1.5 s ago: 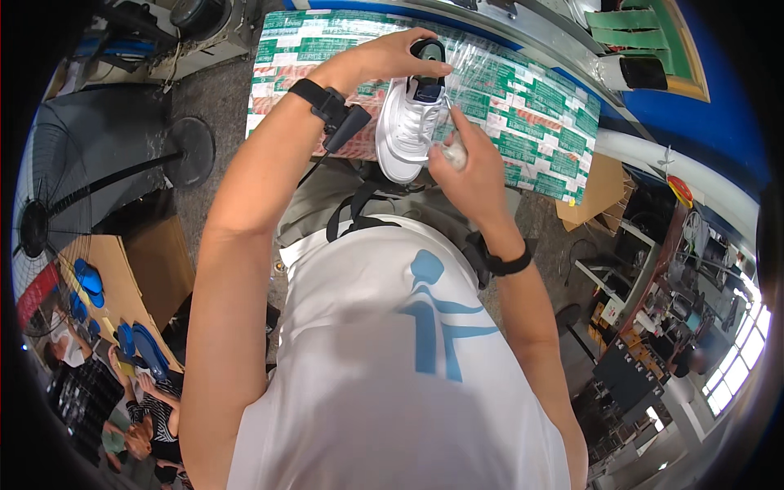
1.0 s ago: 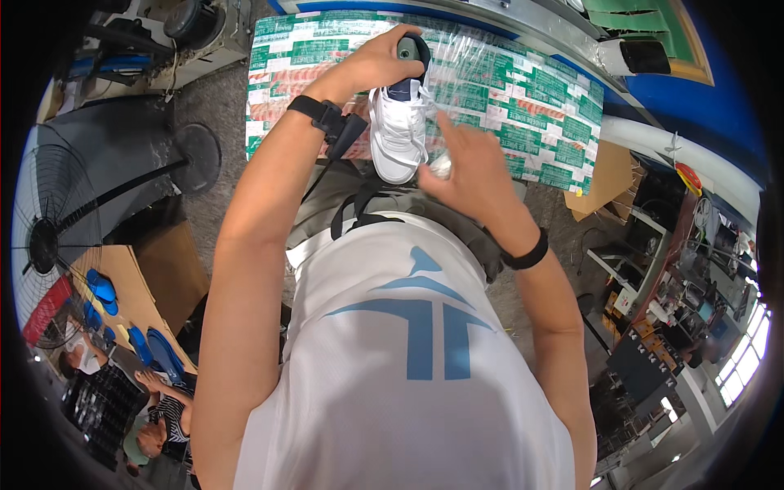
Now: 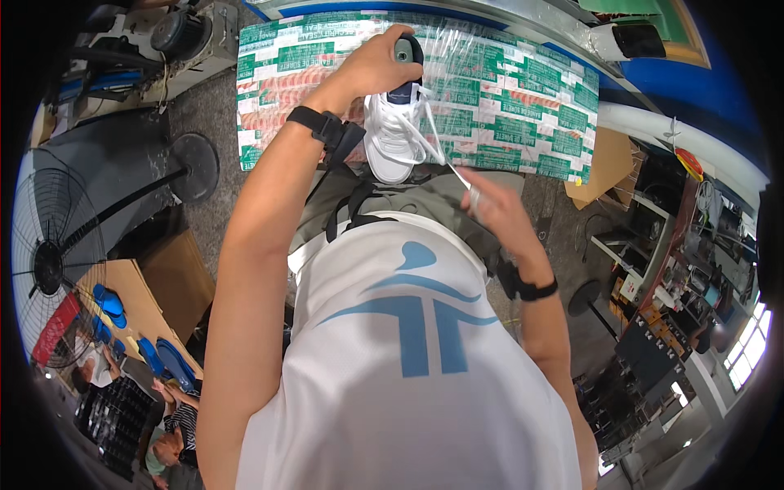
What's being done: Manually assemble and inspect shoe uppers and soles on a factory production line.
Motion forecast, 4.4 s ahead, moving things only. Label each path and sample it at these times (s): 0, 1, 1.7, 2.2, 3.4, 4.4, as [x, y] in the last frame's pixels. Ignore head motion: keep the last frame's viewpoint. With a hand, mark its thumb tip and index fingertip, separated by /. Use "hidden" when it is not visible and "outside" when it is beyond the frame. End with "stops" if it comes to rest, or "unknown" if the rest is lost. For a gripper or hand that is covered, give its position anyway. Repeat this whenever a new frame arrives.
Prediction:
lace hook with white wrapped handle: [473, 196] [469, 214] [427, 204] [407, 185] [418, 195] [421, 188]
right hand: [474, 203]/[471, 161] [448, 226]/[454, 174] [418, 201]/[430, 139] [390, 189]/[406, 125] [399, 198]/[406, 140] [407, 190]/[418, 132]

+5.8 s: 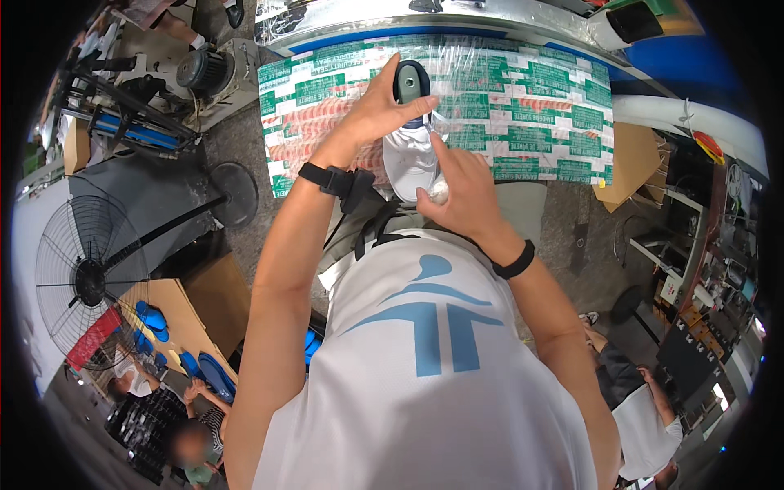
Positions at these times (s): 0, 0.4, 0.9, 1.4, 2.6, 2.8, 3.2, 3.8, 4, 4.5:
white sneaker on green last: [412, 137] [414, 131] [365, 119] outside outside outside hidden hidden hidden hidden
white sneaker on green last: hidden hidden outside outside [362, 76] [412, 119] [398, 120] [393, 122] [406, 123] [402, 122]
lace hook with white wrapped handle: [439, 191] [459, 206] [491, 149] [474, 135] [453, 124] [488, 127] [461, 159] [418, 146] [362, 224] [433, 151]
left hand: [433, 101]/[393, 59] [438, 105]/[383, 59] [363, 121]/[354, 114] outside [333, 100]/[301, 82] [404, 129]/[374, 107] [360, 111]/[365, 111] [408, 91]/[407, 40] [410, 92]/[408, 43] [419, 90]/[406, 43]
right hand: [424, 194]/[436, 138] [436, 214]/[450, 156] [478, 147]/[503, 113] [460, 138]/[488, 101] [435, 132]/[467, 88] [470, 124]/[497, 90] [440, 159]/[461, 108] [394, 158]/[403, 112] [354, 224]/[350, 179] [416, 161]/[430, 109]

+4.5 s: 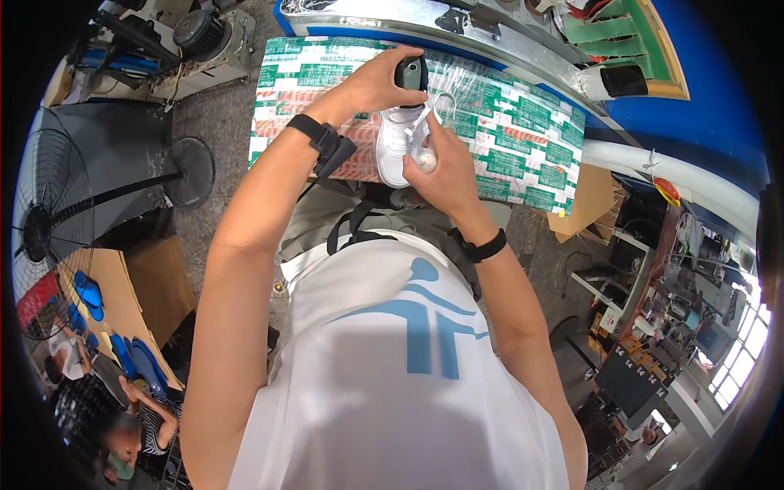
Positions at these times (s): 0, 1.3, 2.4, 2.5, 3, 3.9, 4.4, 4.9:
lace hook with white wrapped handle: [425, 158] [431, 167] [407, 174] [414, 175] [389, 195] [423, 206] [396, 186] [420, 181]
right hand: [407, 164]/[431, 119] [411, 170]/[434, 124] [389, 182]/[407, 132] [390, 181]/[409, 132] [369, 201]/[383, 150] [402, 210]/[416, 155] [383, 191]/[400, 138] [405, 183]/[421, 133]

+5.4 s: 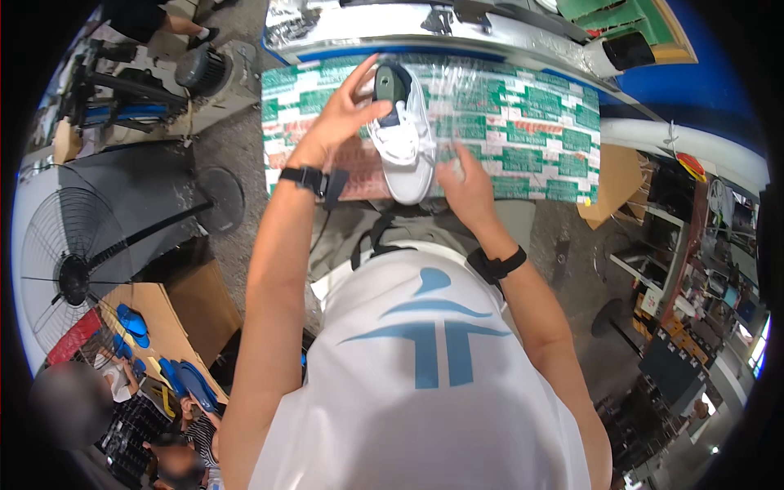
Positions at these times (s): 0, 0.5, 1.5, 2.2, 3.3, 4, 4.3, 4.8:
white sneaker on green last: [402, 132] [358, 93] outside outside outside outside outside hidden
white sneaker on green last: hidden [543, 5] [543, 5] [543, 5] outside [411, 143] [416, 145] [397, 135]
lace hook with white wrapped handle: [457, 171] [461, 166] [501, 145] [501, 145] [501, 145] [492, 150] [488, 152] [481, 156]
left hand: [392, 107]/[375, 61] [356, 96]/[332, 80] [329, 129]/[310, 101] [323, 139]/[303, 110] [338, 125]/[317, 99] [396, 135]/[383, 108] [354, 135]/[356, 123] [360, 127]/[360, 132]
right hand: [433, 179]/[452, 144] [442, 172]/[461, 131] outside outside outside [466, 130]/[479, 102] [484, 156]/[499, 131] [457, 155]/[492, 129]

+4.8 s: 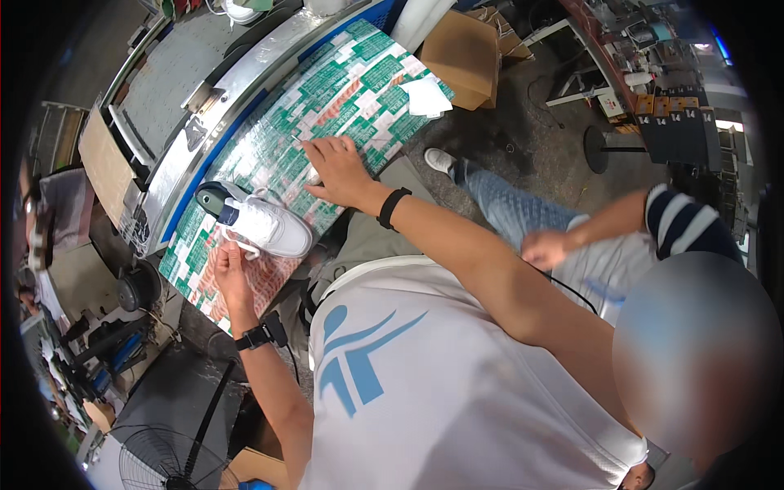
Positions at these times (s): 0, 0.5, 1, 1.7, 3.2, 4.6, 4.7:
lace hook with white wrapped handle: [314, 175] [311, 176] [311, 175] [272, 260] [318, 263] [339, 149] [339, 149]
white and blue packet: [426, 98] [426, 98] [426, 98] [426, 98] [426, 98] [412, 98] [399, 108]
left hand: [232, 242]/[237, 243] [213, 253]/[221, 255] [193, 263]/[185, 261] [234, 203]/[208, 176] [250, 199]/[218, 169] [234, 214]/[209, 195] [244, 210]/[222, 191]
right hand: [309, 187]/[307, 144] [305, 189]/[305, 145] [311, 183]/[309, 146] [284, 260]/[251, 226] [328, 274]/[294, 230] [409, 83]/[400, 80] [406, 82]/[386, 90]

